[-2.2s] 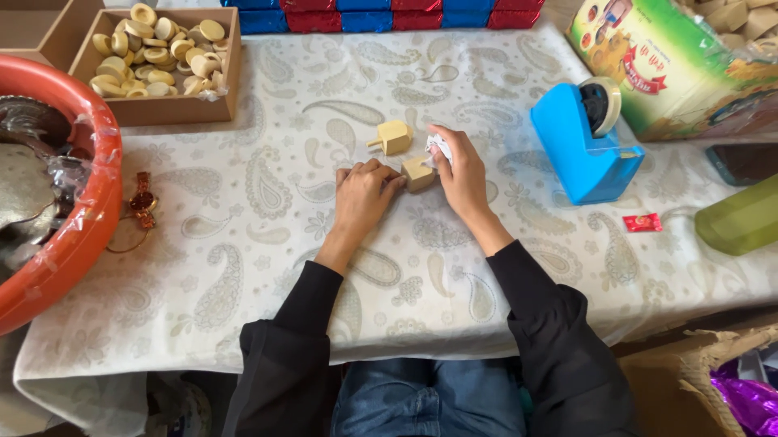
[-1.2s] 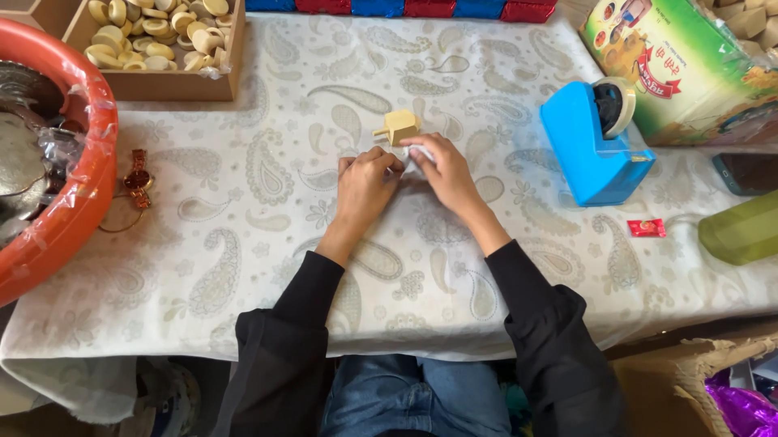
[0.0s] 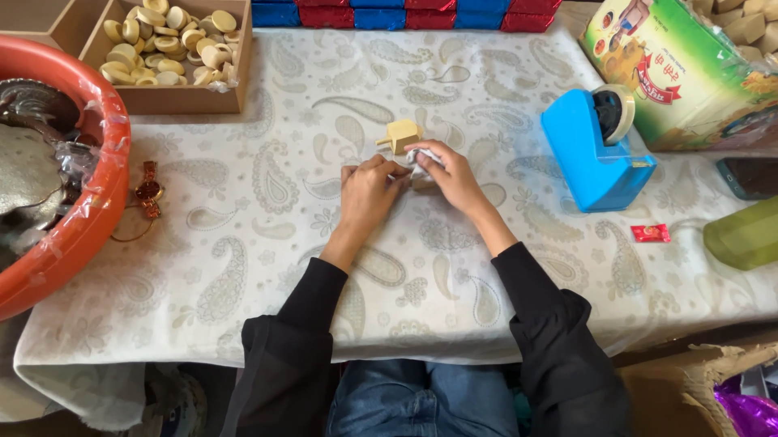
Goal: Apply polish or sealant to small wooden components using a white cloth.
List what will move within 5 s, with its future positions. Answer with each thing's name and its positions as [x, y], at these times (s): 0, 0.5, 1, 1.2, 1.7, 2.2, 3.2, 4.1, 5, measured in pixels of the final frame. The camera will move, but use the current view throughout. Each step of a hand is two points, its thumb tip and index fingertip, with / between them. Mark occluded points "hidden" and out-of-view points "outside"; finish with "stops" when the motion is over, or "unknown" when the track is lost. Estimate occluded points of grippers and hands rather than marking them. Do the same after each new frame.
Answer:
small white cloth: [422, 159] [420, 163] [419, 165] [426, 159] [419, 167] [413, 168] [441, 149] [419, 164] [444, 143]
right hand: [417, 157]/[408, 148] [419, 162]/[409, 149] [416, 165]/[406, 151] [418, 155]/[409, 145] [417, 164]/[408, 149] [416, 167]/[407, 151] [433, 150]/[428, 140] [416, 164]/[406, 152] [436, 148]/[433, 125]

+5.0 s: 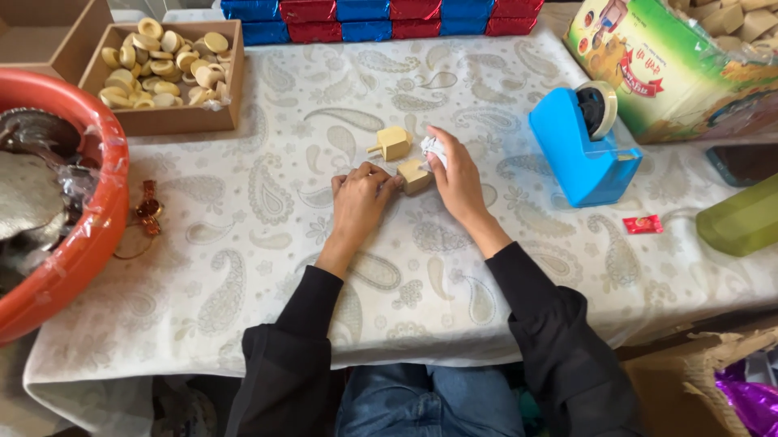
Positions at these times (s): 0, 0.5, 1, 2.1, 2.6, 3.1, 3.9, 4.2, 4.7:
small white cloth: [434, 149] [421, 161] [405, 170] [411, 176] [426, 159] [430, 152] [428, 156] [412, 165] [401, 167]
right hand: [426, 154]/[423, 132] [416, 157]/[406, 146] [401, 178]/[391, 165] [415, 164]/[410, 152] [423, 159]/[419, 142] [426, 154]/[420, 138] [422, 162]/[414, 148] [412, 167]/[400, 159] [406, 171]/[392, 160]

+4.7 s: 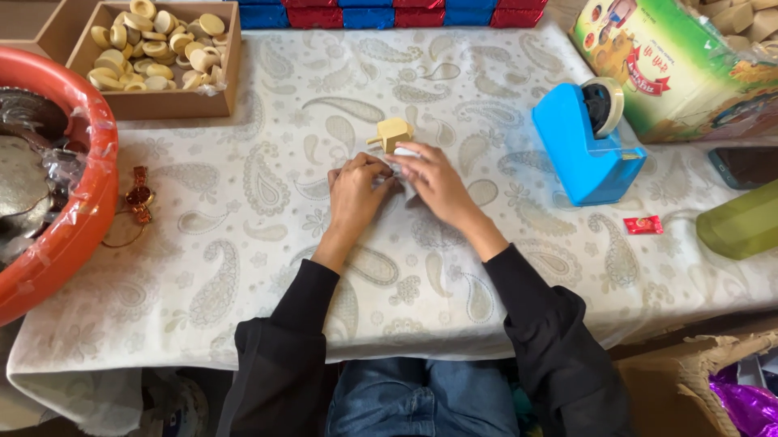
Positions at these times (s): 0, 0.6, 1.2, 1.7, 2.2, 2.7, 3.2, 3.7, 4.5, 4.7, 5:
small white cloth: [402, 159] [406, 173] [408, 170] [430, 148] [434, 156] [429, 162] [425, 161] [417, 165] [459, 153] [417, 152] [426, 151]
right hand: [407, 163]/[393, 152] [409, 162]/[395, 152] [406, 163]/[394, 151] [434, 146]/[421, 135] [439, 150]/[424, 140] [429, 155]/[414, 146] [429, 159]/[414, 156] [423, 164]/[410, 164] [460, 169]/[449, 143] [427, 160]/[415, 141] [436, 160]/[421, 152]

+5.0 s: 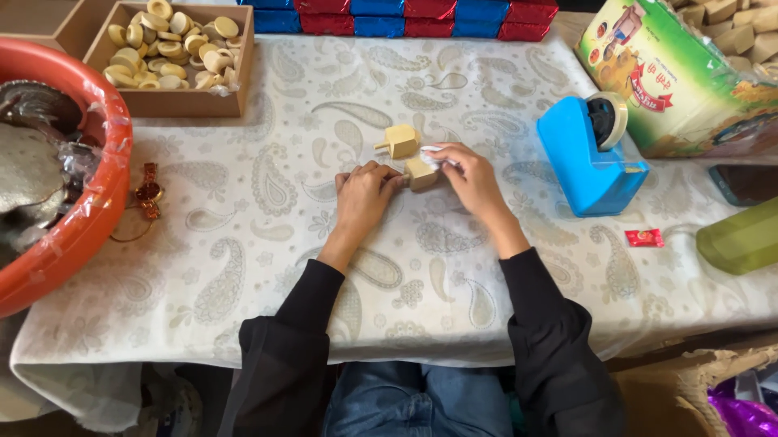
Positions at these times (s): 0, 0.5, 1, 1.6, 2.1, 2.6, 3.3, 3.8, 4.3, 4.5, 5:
small white cloth: [433, 155] [426, 160] [423, 157] [418, 160] [448, 146] [445, 160] [448, 148] [442, 157] [422, 160] [447, 153] [431, 150]

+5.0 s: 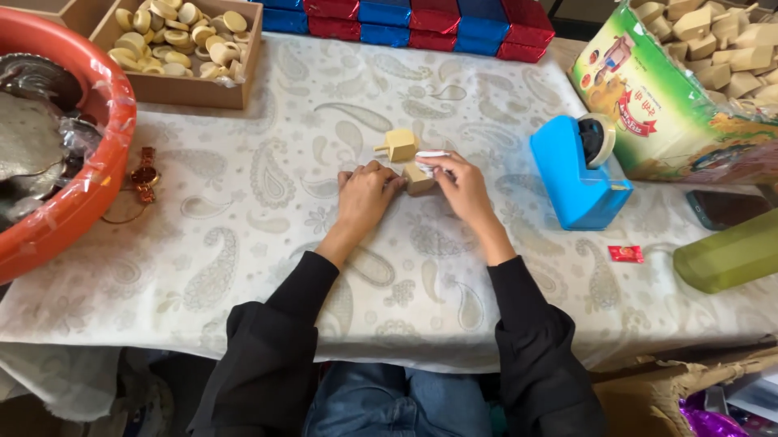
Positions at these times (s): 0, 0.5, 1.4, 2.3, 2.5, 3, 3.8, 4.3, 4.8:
small white cloth: [429, 161] [419, 167] [450, 176] [424, 167] [436, 164] [419, 170] [430, 166] [417, 173] [426, 165]
right hand: [436, 171]/[421, 159] [429, 172]/[418, 160] [451, 180]/[445, 175] [430, 173]/[420, 165] [439, 177]/[428, 168] [423, 182]/[409, 173] [432, 178]/[420, 168] [424, 182]/[409, 170] [433, 177]/[419, 161]

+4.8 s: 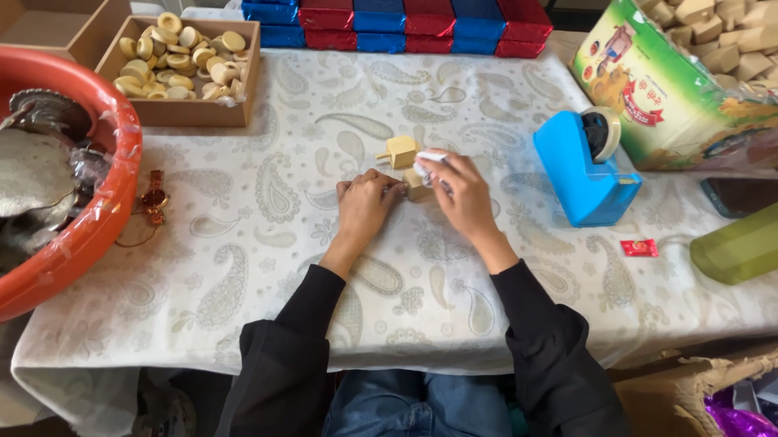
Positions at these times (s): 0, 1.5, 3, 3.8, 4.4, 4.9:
small white cloth: [428, 164] [429, 168] [422, 170] [433, 179] [435, 177] [440, 155]
wooden spinning top: [416, 186] [427, 192] [416, 190] [364, 83] [363, 132] [362, 133]
wooden spinning top: [401, 152] [401, 152] [401, 152] [401, 152] [401, 152] [425, 177]
left hand: [402, 186]/[397, 186] [405, 186]/[399, 189] [404, 193]/[398, 193] [349, 108]/[346, 109] [365, 143]/[359, 137] [400, 187]/[402, 179]
right hand: [436, 175]/[421, 161] [427, 174]/[416, 166] [420, 174]/[411, 167] [430, 182]/[423, 176] [430, 183]/[423, 176] [437, 161]/[429, 148]

